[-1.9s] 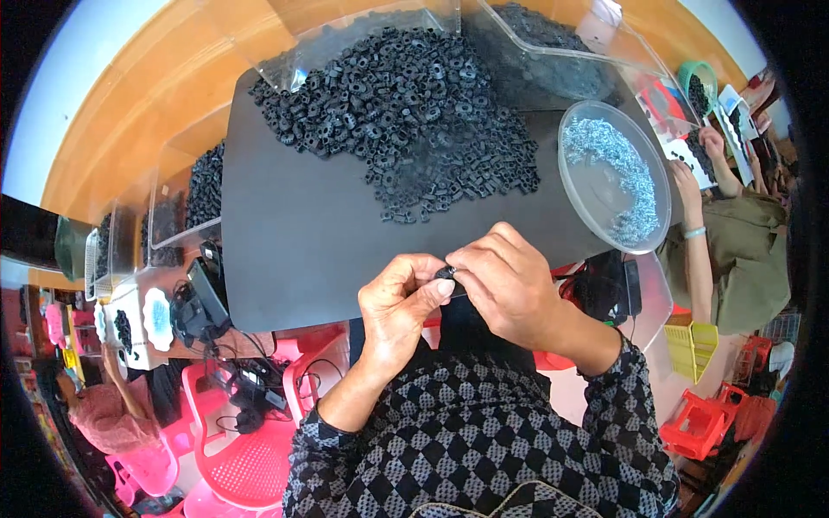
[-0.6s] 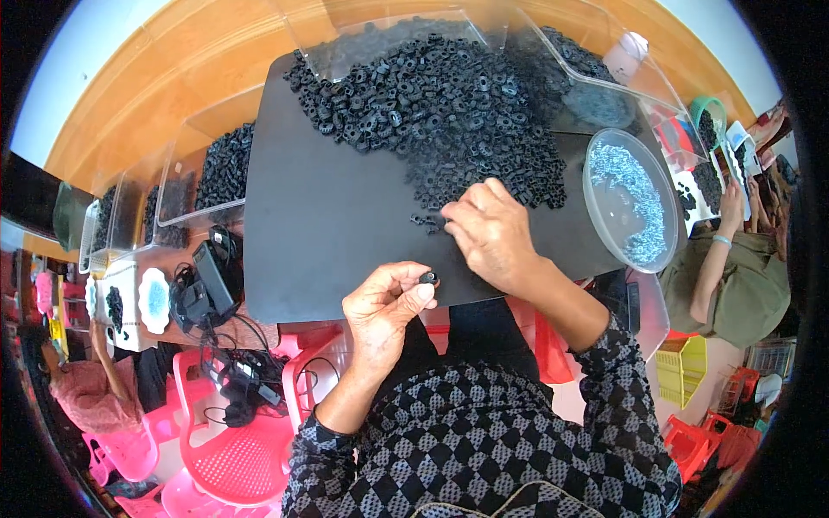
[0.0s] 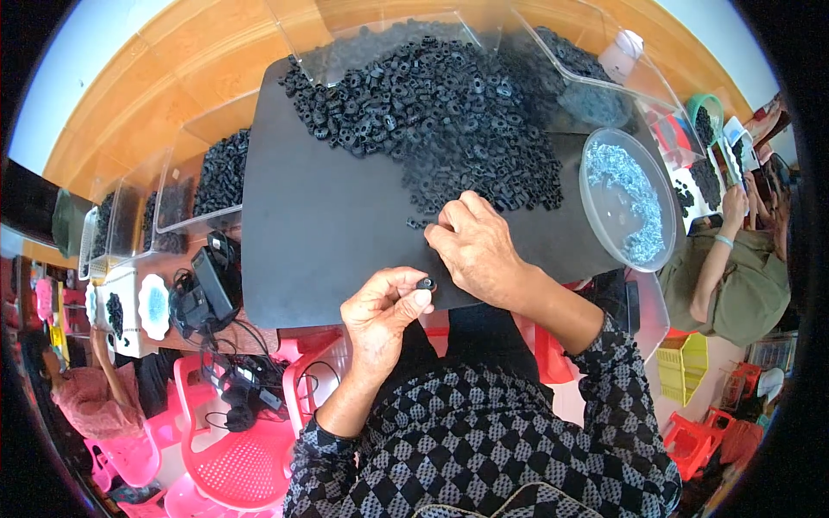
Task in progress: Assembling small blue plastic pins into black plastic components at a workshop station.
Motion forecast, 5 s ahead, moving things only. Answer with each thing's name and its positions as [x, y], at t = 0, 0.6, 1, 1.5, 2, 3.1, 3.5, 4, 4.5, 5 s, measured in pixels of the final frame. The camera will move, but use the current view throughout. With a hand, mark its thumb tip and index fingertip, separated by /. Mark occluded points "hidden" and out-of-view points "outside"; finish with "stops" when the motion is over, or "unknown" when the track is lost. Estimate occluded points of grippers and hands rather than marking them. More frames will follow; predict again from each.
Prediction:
black plastic oval housing: [425, 285] [432, 268] [447, 256] [445, 267] [467, 272] [475, 285] [474, 291] [469, 293] [471, 281] [467, 288]
small black plastic plunger: hidden hidden [460, 255] [462, 274] [481, 263] [484, 279] [484, 287] [478, 289] [484, 275] [477, 284]
left hand: [427, 293]/[422, 276] [436, 275]/[430, 259] [454, 263]/[442, 246] [453, 275]/[439, 256] [469, 282]/[466, 265] [482, 291]/[479, 278] [478, 296]/[477, 284] [468, 302]/[470, 288] [475, 289]/[475, 270] [464, 288]/[465, 276]
right hand: [443, 249]/[443, 241] [460, 254]/[453, 241] [469, 265]/[466, 244] [470, 282]/[474, 269] [486, 270]/[487, 264] [495, 293]/[506, 287] [492, 305]/[502, 295] [486, 308]/[497, 296] [489, 294]/[501, 287] [479, 305]/[492, 297]

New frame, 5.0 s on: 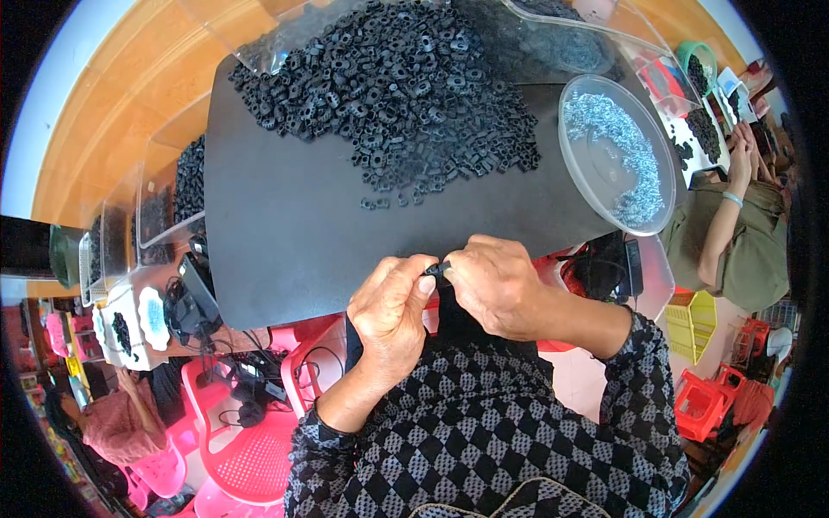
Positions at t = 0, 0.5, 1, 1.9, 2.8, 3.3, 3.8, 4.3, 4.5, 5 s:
black plastic oval housing: [433, 271] [426, 264] [428, 269] [427, 271] [443, 248] [455, 251] hidden hidden hidden hidden
left hand: [430, 271]/[430, 257] [420, 270]/[421, 254] [427, 276]/[422, 261] [425, 274]/[425, 262] [429, 242]/[440, 237] [451, 254]/[457, 250] [347, 222]/[334, 193] [352, 212]/[358, 188] [357, 185]/[359, 163] [358, 151]/[347, 142]
right hand: [450, 288]/[462, 279] [444, 279]/[458, 276] [444, 277]/[461, 277] [444, 287]/[457, 280] [446, 261]/[462, 236] [458, 260]/[465, 230] outside [605, 143]/[604, 130] [618, 151]/[618, 141] [619, 165]/[617, 158]

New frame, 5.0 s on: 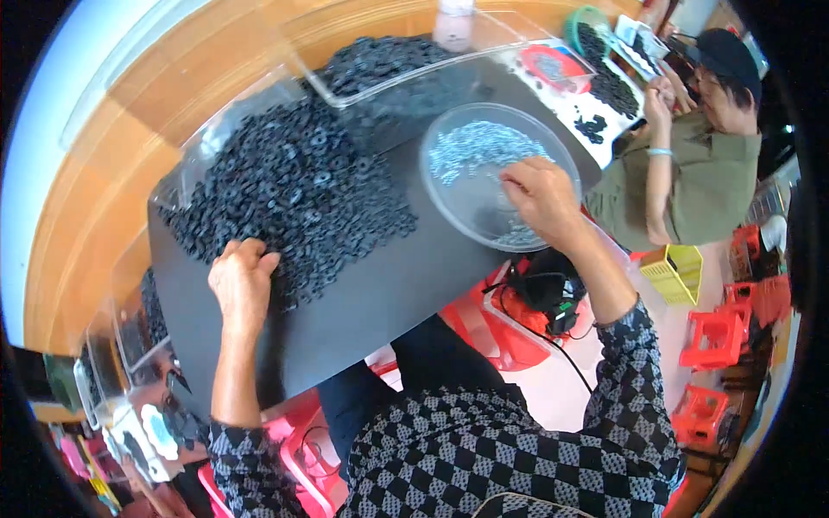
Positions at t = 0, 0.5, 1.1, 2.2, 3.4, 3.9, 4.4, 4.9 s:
black plastic oval housing: hidden [271, 287] [347, 332] [355, 325] [335, 335] [319, 350] [299, 354] [299, 330]
small silvery blue spring: hidden hidden hidden [363, 312] [337, 328] hidden hidden hidden
left hand: [272, 258]/[261, 252] [281, 292]/[260, 292] [357, 338]/[343, 323] [358, 333]/[351, 311] [330, 341]/[327, 327] [322, 354]/[318, 338] [299, 358]/[295, 348] [305, 334]/[292, 323]
right hand: [510, 184]/[508, 176] [484, 186]/[478, 181] [479, 194]/[472, 192] [373, 304]/[369, 296] [344, 327]/[344, 317] [343, 354]/[316, 343] [317, 301]/[315, 294] [329, 343]/[315, 330]

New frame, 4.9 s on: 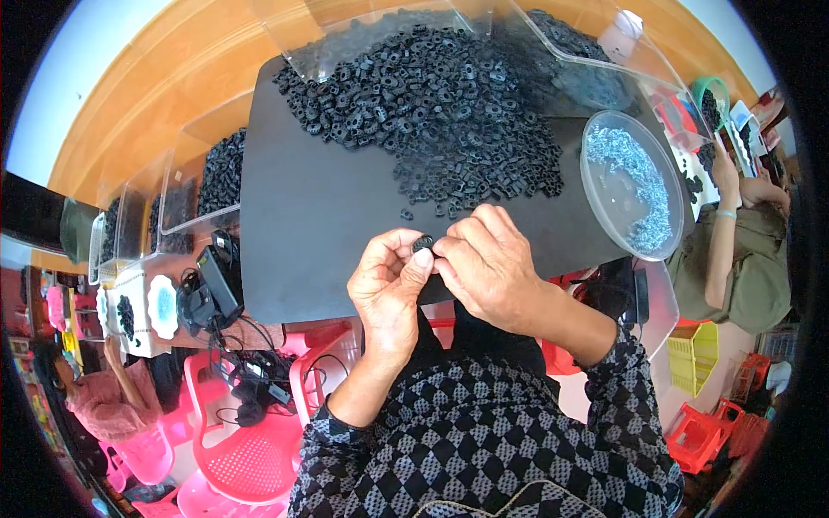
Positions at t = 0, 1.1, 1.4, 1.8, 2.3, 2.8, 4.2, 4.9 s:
black plastic oval housing: [422, 245] [459, 258] [464, 262] [464, 267] [473, 278] [468, 278] [483, 267] [607, 40]
small black plastic plunger: hidden [474, 249] [477, 255] [477, 260] [484, 274] [478, 275] hidden hidden
left hand: [428, 251]/[417, 235] [460, 265]/[461, 242] [465, 268]/[465, 249] [468, 272]/[467, 259] [478, 283]/[475, 272] [470, 280]/[470, 269] [485, 269]/[486, 263] unknown
right hand: [446, 269]/[446, 250] [486, 254]/[489, 246] [487, 260]/[491, 253] [486, 271]/[501, 267] [489, 297]/[506, 279] [482, 303]/[495, 286] [489, 281]/[505, 253] [593, 60]/[614, 57]

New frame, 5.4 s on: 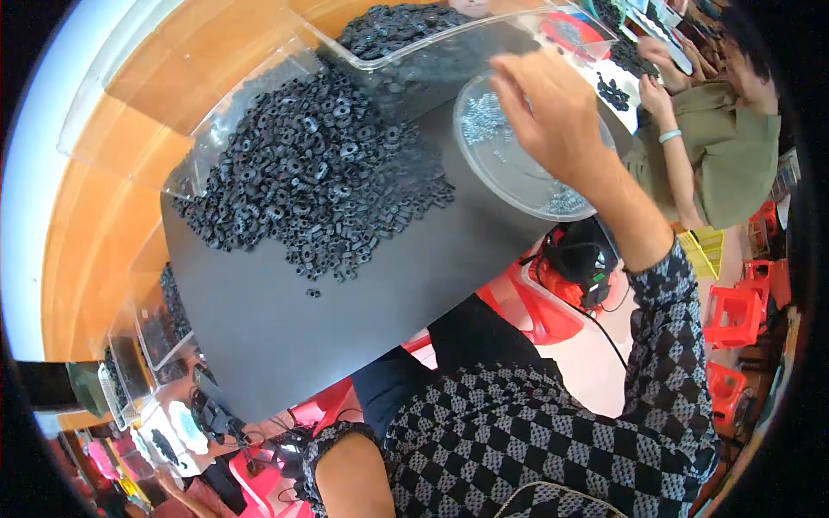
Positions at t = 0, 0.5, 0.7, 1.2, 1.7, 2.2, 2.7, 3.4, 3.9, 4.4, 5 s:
black plastic oval housing: hidden hidden hidden hidden hidden hidden [311, 269] [353, 310] [351, 312] [344, 344] [312, 348]
small silvery blue spring: hidden hidden hidden hidden [503, 172] [469, 200] [402, 250] [354, 312] hidden hidden hidden
small black plastic plunger: hidden hidden hidden hidden hidden hidden hidden [309, 295] [309, 295] [309, 295] [320, 311]
right hand: [496, 83]/[500, 69] [495, 166]/[505, 154] [508, 157]/[515, 154] [516, 158]/[519, 149] [514, 176]/[515, 165] [485, 200]/[482, 191] [418, 247]/[411, 239] [372, 305]/[360, 301] [380, 339]/[357, 315] [364, 321]/[336, 303] [323, 304]/[321, 294]

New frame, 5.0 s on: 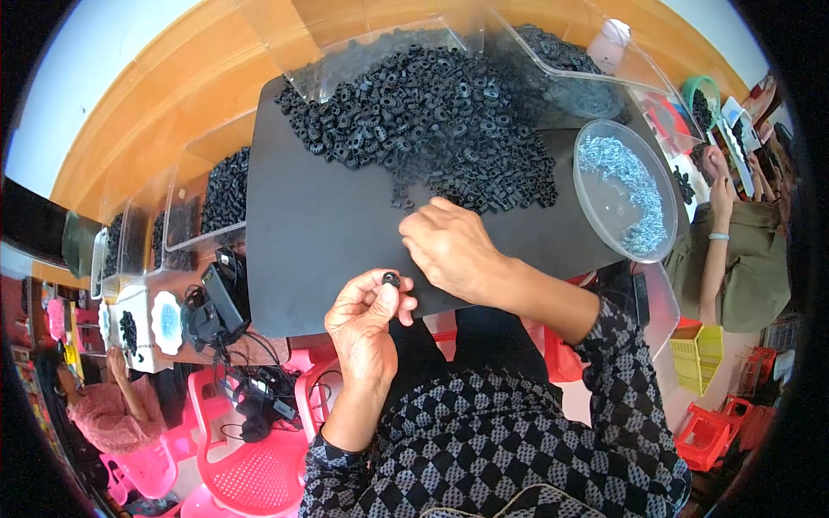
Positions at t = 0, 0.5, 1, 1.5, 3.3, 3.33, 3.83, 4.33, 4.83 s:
black plastic oval housing: [391, 280] [414, 266] [447, 270] [459, 280] [470, 296] [471, 296] [470, 297] [467, 275] [478, 279]
small black plastic plunger: [420, 247] [432, 263] [461, 260] [472, 272] [481, 292] [482, 292] hidden hidden hidden
left hand: [390, 283]/[391, 272] [415, 270]/[412, 256] [449, 277]/[443, 257] [467, 288]/[461, 273] [468, 304]/[472, 290] [469, 304]/[471, 290] [459, 304]/[470, 288] [469, 275]/[470, 269] [470, 279]/[474, 275]
right hand: [414, 245]/[416, 235] [446, 264]/[438, 251] [469, 264]/[460, 251] [480, 275]/[476, 262] [490, 314]/[501, 302] [489, 314]/[500, 302] [483, 315]/[492, 306] [479, 292]/[485, 254] [481, 290]/[498, 275]

